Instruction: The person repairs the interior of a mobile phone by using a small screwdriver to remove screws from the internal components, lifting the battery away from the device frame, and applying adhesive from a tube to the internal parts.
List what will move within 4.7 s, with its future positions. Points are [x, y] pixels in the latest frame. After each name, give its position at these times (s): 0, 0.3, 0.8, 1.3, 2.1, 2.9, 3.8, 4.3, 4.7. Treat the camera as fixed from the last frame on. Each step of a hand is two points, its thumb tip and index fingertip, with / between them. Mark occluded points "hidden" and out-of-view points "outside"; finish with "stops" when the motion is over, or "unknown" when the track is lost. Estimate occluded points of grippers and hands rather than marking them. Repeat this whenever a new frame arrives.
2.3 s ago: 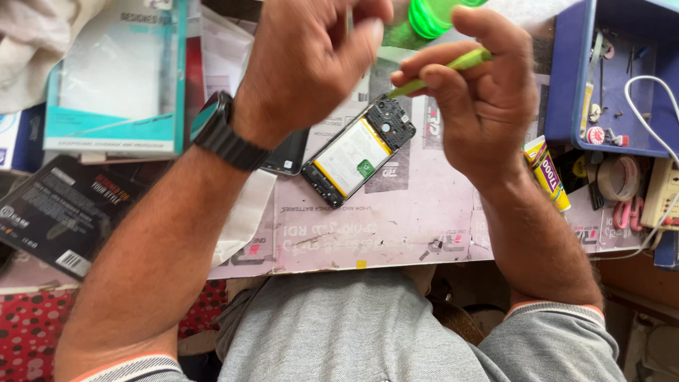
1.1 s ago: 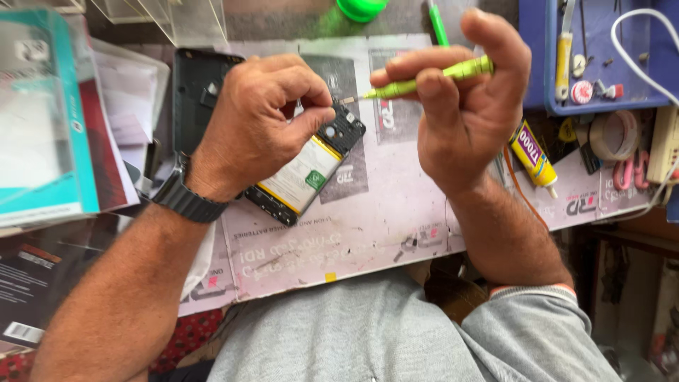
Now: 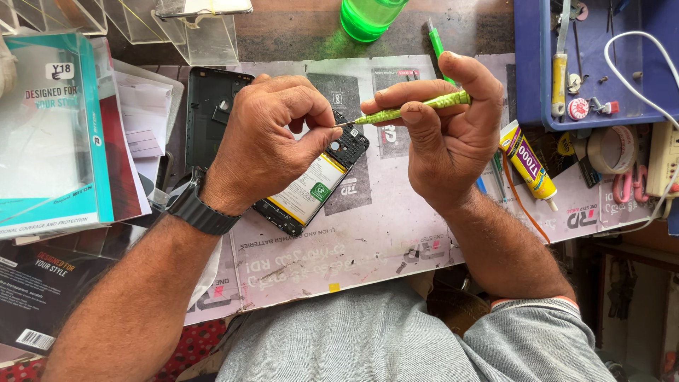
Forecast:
lime green precision screwdriver: [408, 110] [407, 109] [399, 120] [362, 147] [360, 144] [353, 144] [341, 146] stops
opened phone with exposed battery: [312, 175] [312, 175] [312, 175] [300, 174] stops
left hand: [342, 134]/[326, 135] [341, 131]/[327, 133] [318, 133]/[316, 122] [315, 134]/[308, 129] [316, 136]/[309, 131] [317, 135]/[309, 132] [313, 133]/[308, 131] stops
right hand: [414, 112]/[447, 58] [415, 107]/[447, 56] [398, 123]/[421, 71] [353, 153]/[367, 118] [354, 150]/[364, 113] [344, 149]/[354, 112] [349, 142]/[337, 109] [341, 145]/[326, 122] [340, 153]/[334, 122]

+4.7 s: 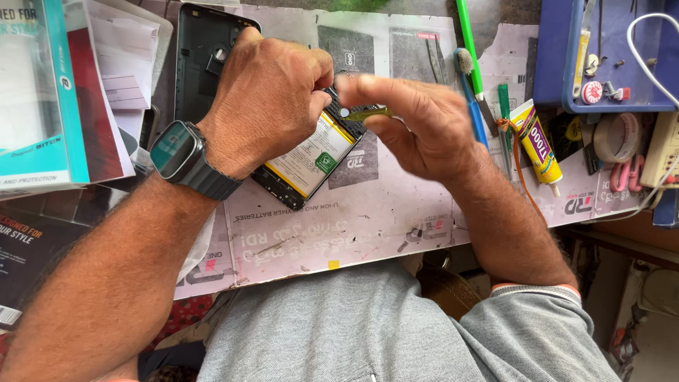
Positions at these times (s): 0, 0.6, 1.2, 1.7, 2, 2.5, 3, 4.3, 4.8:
lime green precision screwdriver: [369, 114] [361, 115] [368, 115] [364, 110] [354, 110] [368, 114] hidden [393, 69] [250, 49]
left hand: [325, 94]/[319, 94] [323, 94]/[317, 93] [326, 93]/[319, 92] [324, 93]/[317, 91] [323, 90]/[317, 89] [319, 97]/[312, 95] [328, 87]/[322, 82] outside unknown
right hand: [366, 121]/[367, 83] [365, 112]/[356, 80] [356, 124]/[363, 86] [358, 108]/[356, 76] [355, 107]/[356, 74] [351, 122]/[359, 88] [346, 114]/[354, 79] [378, 73]/[408, 20] [228, 58]/[221, 8]

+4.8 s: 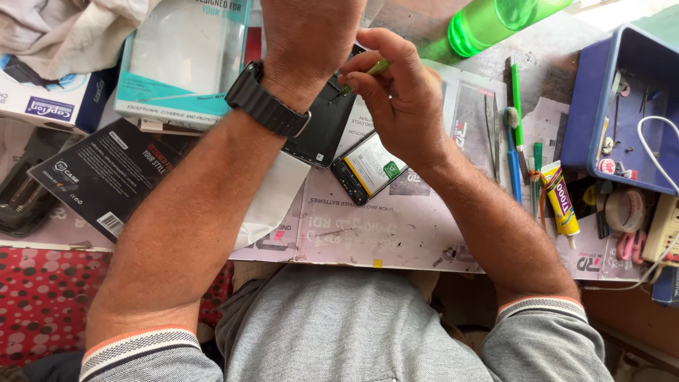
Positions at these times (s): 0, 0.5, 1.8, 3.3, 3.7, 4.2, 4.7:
lime green precision screwdriver: [373, 70] [403, 80] [492, 104] [502, 119] [501, 119] [497, 117] [462, 110]
right hand: [352, 74]/[366, 39] [390, 81]/[414, 44] [498, 96]/[524, 62] [497, 122]/[552, 84] [491, 124]/[547, 86] [489, 120]/[544, 84] [452, 118]/[492, 76]

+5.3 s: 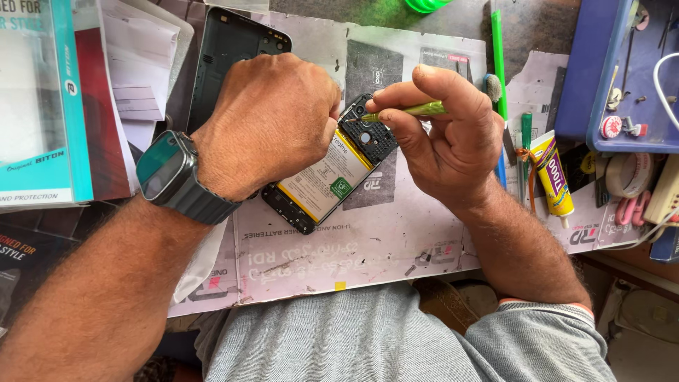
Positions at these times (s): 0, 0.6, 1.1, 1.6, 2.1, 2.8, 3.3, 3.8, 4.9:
lime green precision screwdriver: [405, 111] [472, 88] [484, 86] [485, 79] [477, 88] [459, 96] [452, 86] [414, 125] [403, 122]
left hand: [323, 117]/[321, 117] [344, 183]/[309, 136] [333, 187]/[309, 147] [334, 187]/[319, 142] [333, 165]/[316, 150] [329, 162]/[322, 150] [327, 163]/[319, 152] [342, 157]/[324, 145] [344, 156]/[324, 152]
right hand: [389, 121]/[424, 71] [461, 89]/[525, 39] [462, 93]/[529, 33] [459, 92]/[528, 21] [457, 102]/[515, 31] [463, 83]/[495, 32] [457, 77]/[487, 26] [403, 128]/[412, 107] [394, 140]/[425, 85]

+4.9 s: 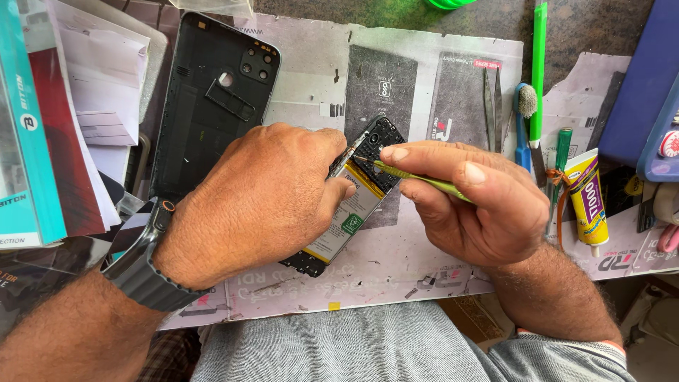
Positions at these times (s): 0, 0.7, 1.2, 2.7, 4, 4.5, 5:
lime green precision screwdriver: [419, 178] [398, 176] [383, 185] hidden [372, 242] [381, 210] [363, 252]
left hand: [350, 188]/[328, 179] [342, 163]/[314, 135] [326, 171]/[309, 151] [334, 178]/[340, 108] [341, 169]/[351, 128] [331, 171]/[364, 130] [327, 169]/[334, 137]
right hand: [408, 188]/[452, 150] [392, 172]/[397, 141] [379, 183]/[378, 149] [371, 179]/[386, 146] [389, 237]/[385, 227] [382, 217]/[391, 201] [372, 250]/[376, 237]

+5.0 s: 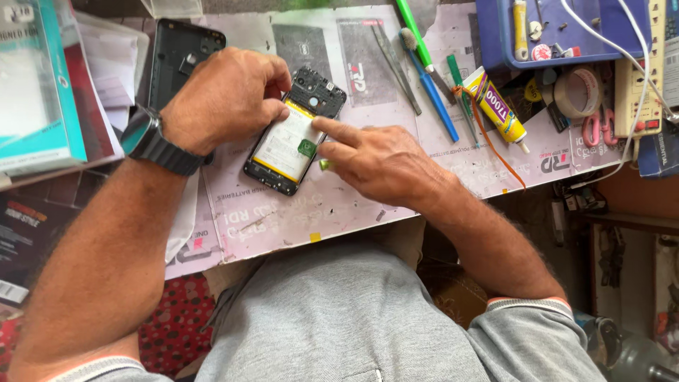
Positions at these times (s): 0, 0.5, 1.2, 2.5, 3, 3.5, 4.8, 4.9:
lime green precision screwdriver: [326, 164] [347, 57] [328, 67] hidden hidden [302, 46] [296, 24] [258, 34]
opened phone with exposed battery: [295, 132] [295, 129] [293, 127] [304, 155] [294, 136] [289, 122] [305, 113] [301, 115]
left hand: [284, 111]/[283, 88] [286, 112]/[279, 96] [287, 109]/[279, 96] [297, 131]/[289, 123] [286, 106]/[277, 93] [284, 97]/[274, 87] [328, 128]/[329, 129] [334, 137]/[335, 138]
right hand: [332, 160]/[332, 149] [338, 56]/[348, 32] [324, 73]/[333, 36] [303, 103]/[293, 69] [291, 75]/[287, 32] [289, 57]/[281, 12] [286, 27]/outside [254, 42]/outside

